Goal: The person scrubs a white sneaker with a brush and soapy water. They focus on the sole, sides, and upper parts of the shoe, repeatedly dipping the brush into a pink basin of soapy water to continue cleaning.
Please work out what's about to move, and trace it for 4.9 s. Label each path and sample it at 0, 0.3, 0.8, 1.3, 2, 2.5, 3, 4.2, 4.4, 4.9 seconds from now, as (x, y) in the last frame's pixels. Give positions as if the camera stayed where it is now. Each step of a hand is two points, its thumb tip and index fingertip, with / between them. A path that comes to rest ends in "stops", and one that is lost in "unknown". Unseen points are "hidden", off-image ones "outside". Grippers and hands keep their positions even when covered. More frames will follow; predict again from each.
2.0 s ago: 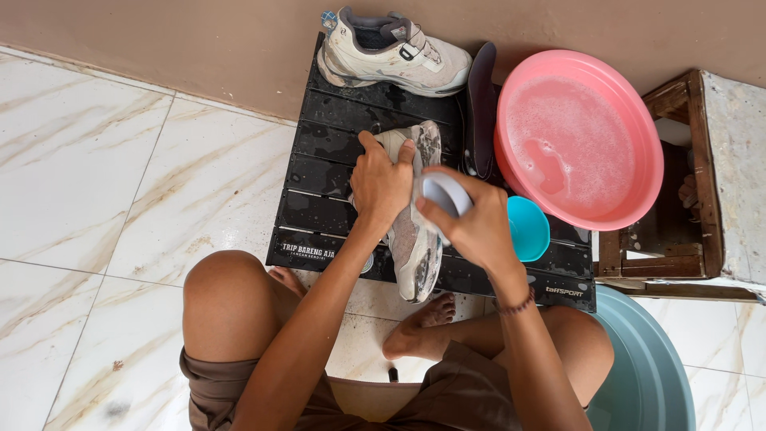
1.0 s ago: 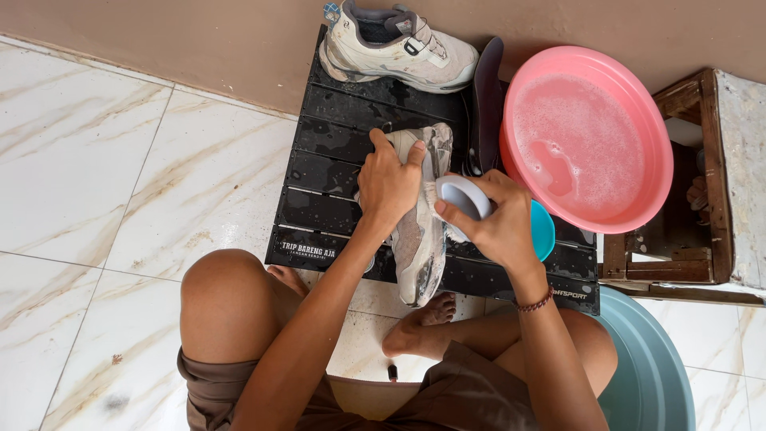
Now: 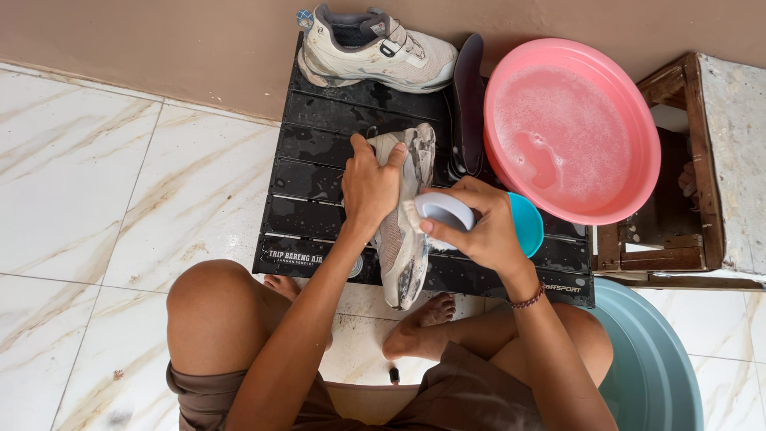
scrub brush with loop handle: (439, 215) (441, 161) (449, 180) (446, 226) (447, 237) (455, 219) (458, 173) (477, 190) (447, 182) (475, 174)
left hand: (402, 145)/(358, 134) (406, 145)/(377, 141) (407, 145)/(379, 145) (405, 145)/(378, 153) stops
right hand: (421, 226)/(427, 192) (422, 167)/(434, 135) (428, 194)/(434, 161) (430, 243)/(426, 214) (431, 250)/(430, 230) (438, 233)/(437, 215) (435, 173)/(444, 154) (463, 181)/(473, 152) (425, 186)/(433, 162) (467, 154)/(479, 142)

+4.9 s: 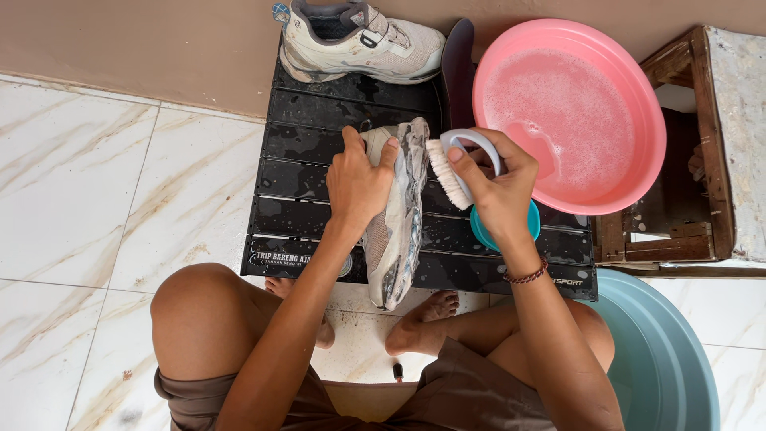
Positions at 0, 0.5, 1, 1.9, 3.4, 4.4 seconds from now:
scrub brush with loop handle: (461, 168) (459, 173) (463, 173) (461, 181) (454, 188) (455, 178)
left hand: (392, 143)/(368, 149) (420, 159)/(420, 161) (411, 156)/(413, 163) (396, 133)/(405, 145) (430, 161)/(437, 172) (383, 167)/(364, 146)
right hand: (451, 148)/(463, 135) (456, 150)/(463, 143) (460, 152)/(468, 143) (471, 153)/(463, 148) (465, 159)/(452, 158) (451, 167)/(465, 151)

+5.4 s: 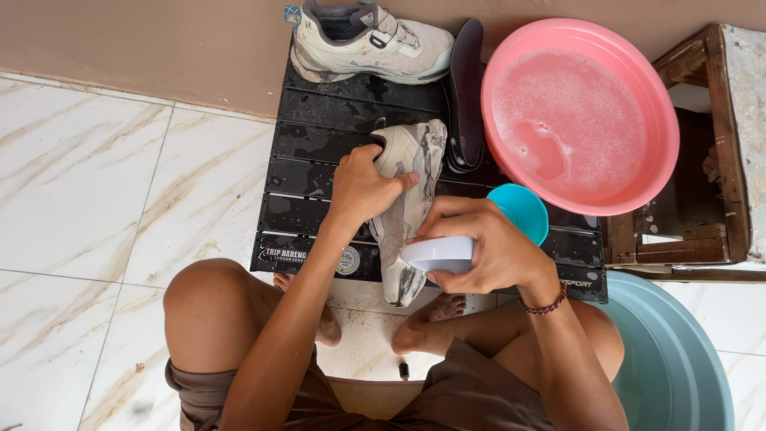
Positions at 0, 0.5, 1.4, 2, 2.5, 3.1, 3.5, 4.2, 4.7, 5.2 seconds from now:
white sneaker: (403, 210) (409, 209) (406, 216) (399, 214) (403, 217) (411, 216) (408, 217) (424, 213) (408, 197) (402, 198)
scrub brush with loop handle: (436, 254) (441, 193) (431, 229) (425, 275) (421, 244) (452, 181) (534, 136) (547, 125) (440, 189) (424, 159)
left hand: (418, 179)/(388, 161) (400, 158)/(390, 173) (409, 163)/(395, 176) (399, 160)/(384, 176) (405, 166)/(389, 183) (410, 166)/(398, 182) (403, 165)/(390, 182) (420, 195)/(403, 172) (411, 162)/(411, 140) (403, 157)/(406, 137)
right hand: (427, 275)/(423, 255) (424, 212)/(434, 188) (417, 246)/(420, 227) (412, 293)/(412, 274) (407, 259)/(396, 220) (451, 170)/(456, 140) (523, 127)/(553, 108) (543, 111)/(562, 94) (429, 184)/(443, 151) (415, 152)/(424, 120)

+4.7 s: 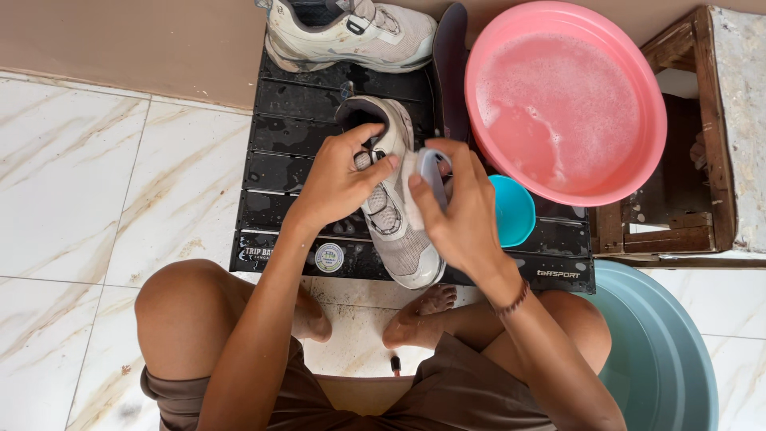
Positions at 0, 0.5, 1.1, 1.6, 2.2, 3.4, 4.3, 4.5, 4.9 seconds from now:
scrub brush with loop handle: (426, 186) (409, 155) (405, 168) (410, 140) (420, 171) (430, 202) (426, 218) (416, 134) (424, 208)
left hand: (396, 158)/(396, 134) (388, 152)/(391, 131) (377, 146)/(384, 128) (390, 149)/(396, 130) (382, 145)/(388, 131) (385, 145)/(388, 129) (405, 150)/(412, 137) (392, 145)/(405, 133) (398, 147)/(407, 135)
right hand: (415, 180)/(429, 146) (399, 147)/(407, 114) (396, 160)/(405, 129) (402, 133)/(416, 103) (411, 162)/(425, 134) (422, 199)/(433, 169) (416, 205)/(431, 181) (415, 119)/(432, 98) (409, 200)/(427, 177)

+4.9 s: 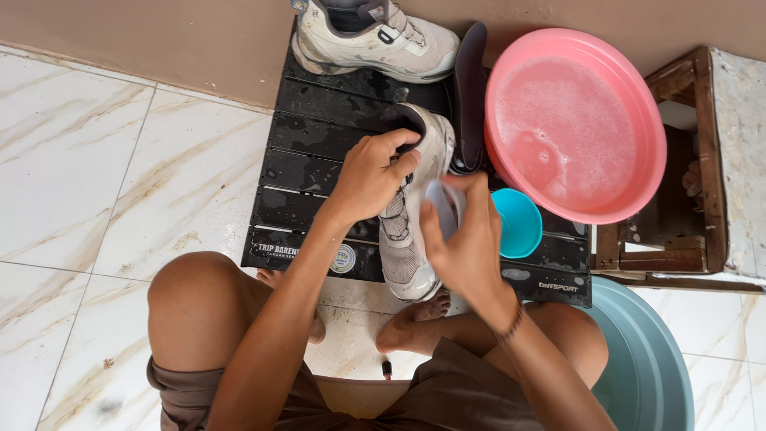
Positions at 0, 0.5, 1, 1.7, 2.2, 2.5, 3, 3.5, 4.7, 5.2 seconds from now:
white sneaker: (413, 201) (415, 201) (411, 202) (406, 203) (409, 206) (414, 212) (414, 213) (410, 212) (380, 189) (381, 184)
scrub brush with loop handle: (440, 212) (455, 233) (448, 225) (424, 224) (436, 207) (448, 202) (431, 273) (437, 257) (460, 205) (440, 235)
left hand: (415, 152)/(425, 141) (424, 154)/(428, 140) (414, 151)/(422, 137) (404, 150)/(416, 137) (406, 150)/(417, 141) (423, 158)/(439, 152) (423, 158)/(434, 152) (419, 156)/(430, 151) (406, 135)/(385, 106) (422, 188)/(428, 124)
right hand: (426, 204)/(446, 182) (444, 230)/(459, 204) (441, 219)/(447, 192) (405, 223)/(412, 194) (417, 205)/(432, 178) (426, 206)/(437, 172) (410, 278)/(414, 250) (412, 259)/(418, 229) (459, 191)/(472, 168) (431, 232)/(443, 205)

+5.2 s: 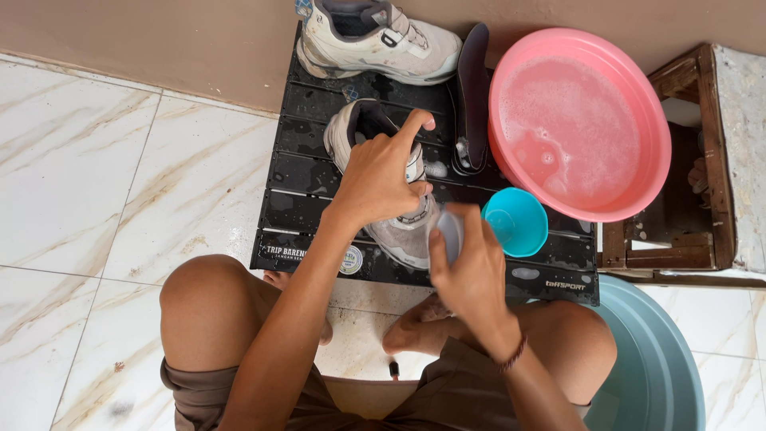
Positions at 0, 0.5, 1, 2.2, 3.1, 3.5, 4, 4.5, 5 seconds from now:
scrub brush with loop handle: (445, 237) (459, 257) (441, 223) (400, 254) (392, 246) (408, 255) (446, 268) (438, 256) (448, 210)
left hand: (427, 191)/(432, 127) (427, 184)/(429, 121) (421, 191)/(422, 125) (416, 185)/(418, 129) (421, 180)/(421, 117) (422, 180)/(424, 121) (423, 177)/(422, 121) (422, 178)/(419, 124) (414, 136)/(411, 123)
right hand: (437, 234)/(448, 207) (452, 249)/(457, 224) (433, 218)/(449, 191) (385, 252)/(402, 233) (381, 235)/(402, 218) (390, 245)/(403, 229) (430, 264)/(444, 248) (426, 251)/(439, 245) (429, 199)/(456, 192)

